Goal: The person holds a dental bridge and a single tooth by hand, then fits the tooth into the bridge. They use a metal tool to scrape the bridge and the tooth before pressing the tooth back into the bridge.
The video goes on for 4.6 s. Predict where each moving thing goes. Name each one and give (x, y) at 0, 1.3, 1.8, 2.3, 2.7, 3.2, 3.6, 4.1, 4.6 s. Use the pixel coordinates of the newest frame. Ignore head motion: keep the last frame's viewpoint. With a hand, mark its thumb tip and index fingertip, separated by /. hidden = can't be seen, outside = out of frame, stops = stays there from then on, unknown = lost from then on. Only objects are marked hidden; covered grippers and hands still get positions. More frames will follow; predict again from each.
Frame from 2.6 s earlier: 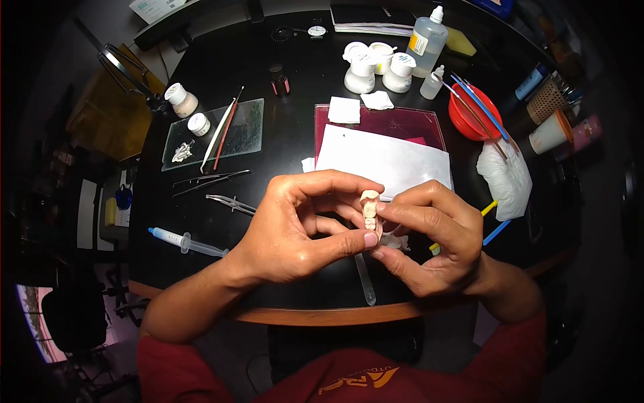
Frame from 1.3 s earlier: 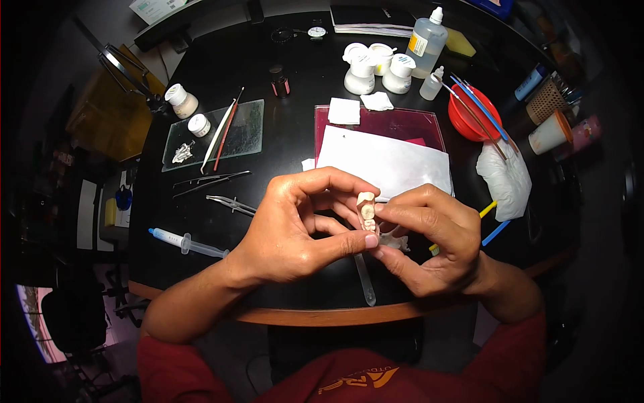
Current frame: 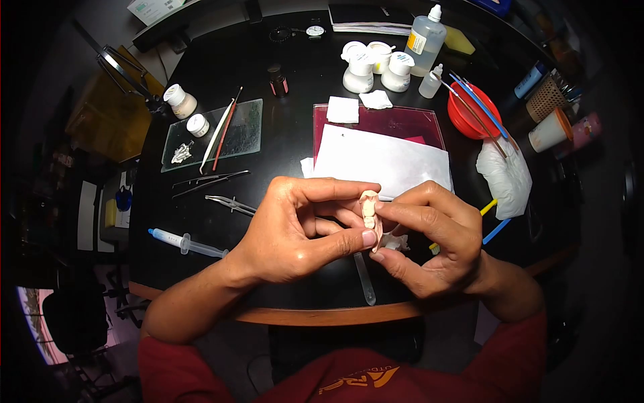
dental bridge model with teeth: (370, 216) (360, 213) (358, 218) (357, 222) (356, 222) (356, 223) (355, 224) (358, 220) (362, 219)
left hand: (371, 237)/(375, 193) (367, 237)/(353, 201) (372, 238)/(344, 209) (376, 242)/(337, 214) (377, 244)/(337, 214) (378, 244)/(338, 217) (373, 244)/(337, 219) (370, 251)/(353, 207) (310, 163)/(310, 170)
right hand: (383, 251)/(381, 208) (383, 242)/(375, 213) (384, 240)/(372, 212) (384, 239)/(370, 212) (383, 238)/(368, 210) (383, 237)/(368, 208) (386, 231)/(372, 206) (385, 226)/(378, 211) (384, 228)/(383, 219)

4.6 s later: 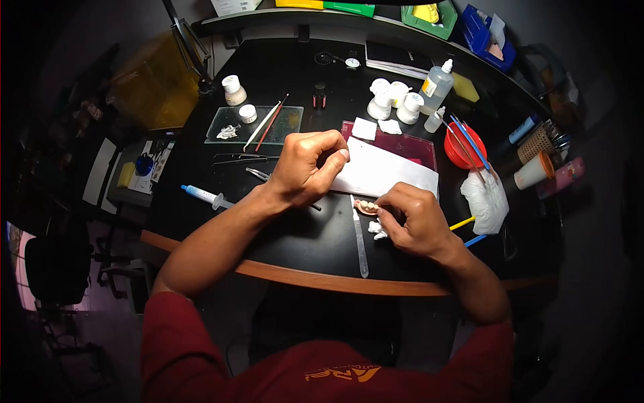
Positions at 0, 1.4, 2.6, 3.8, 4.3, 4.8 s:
left hand: (343, 154)/(340, 159) (353, 217)/(333, 145) (282, 352)/(263, 351) (269, 374)/(262, 373) (278, 372)/(271, 369) (290, 367)/(285, 363)
right hand: (383, 214)/(383, 208) (412, 202)/(436, 145) (374, 262)/(387, 275) (392, 252)/(388, 250) (400, 241)/(399, 240) (408, 226)/(408, 225)

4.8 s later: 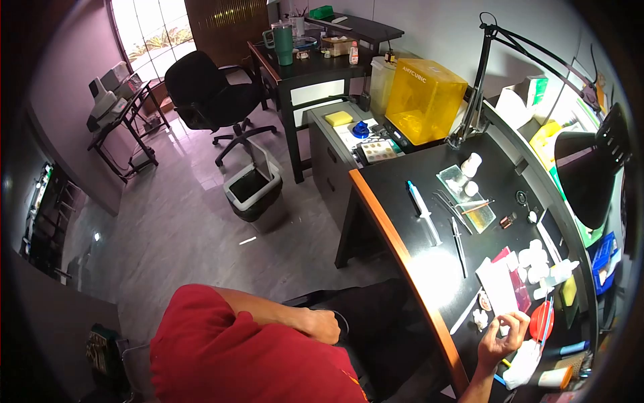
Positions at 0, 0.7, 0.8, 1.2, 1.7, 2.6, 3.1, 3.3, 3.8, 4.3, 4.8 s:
left hand: (318, 343)/(316, 338) (345, 341)/(348, 331) (378, 339)/(404, 322) (465, 356)/(527, 338) (473, 344)/(501, 350) (474, 337)/(490, 342) (460, 363)/(481, 366) (455, 360)/(485, 363) (500, 275)/(505, 279) (495, 265)/(500, 273) (500, 285)/(509, 281)
right hand: (500, 323)/(503, 321) (499, 322)/(508, 312) (495, 324)/(522, 306) (496, 344)/(556, 307) (475, 341)/(519, 295) (435, 358)/(483, 319) (466, 344)/(481, 319) (461, 332)/(477, 308) (514, 311)/(528, 301) (493, 306)/(498, 302) (500, 300)/(500, 297)

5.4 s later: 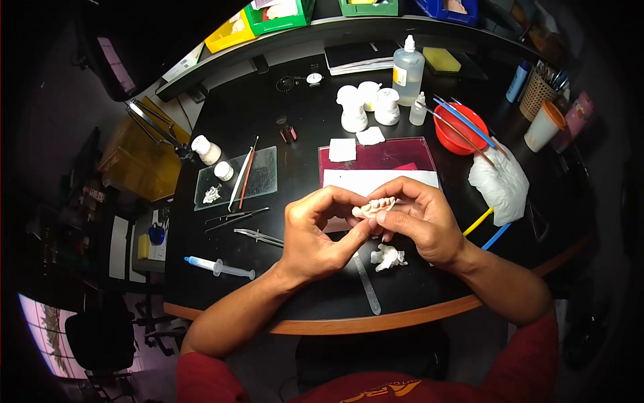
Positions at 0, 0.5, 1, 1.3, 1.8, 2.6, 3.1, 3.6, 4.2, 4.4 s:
left hand: (373, 221)/(366, 203) (372, 225)/(364, 206) (373, 224)/(366, 202) (373, 227)/(363, 195) (374, 225)/(367, 204) (373, 228)/(371, 216) (374, 228)/(371, 201) (374, 227)/(370, 212) (374, 221)/(363, 195) (373, 223)/(365, 202)
right hand: (381, 215)/(371, 201) (380, 217)/(372, 207) (379, 219)/(372, 208) (379, 219)/(371, 209) (379, 219)/(372, 210) (383, 217)/(376, 211) (385, 222)/(376, 210) (383, 223)/(375, 211) (397, 201)/(368, 200) (397, 199)/(369, 199)

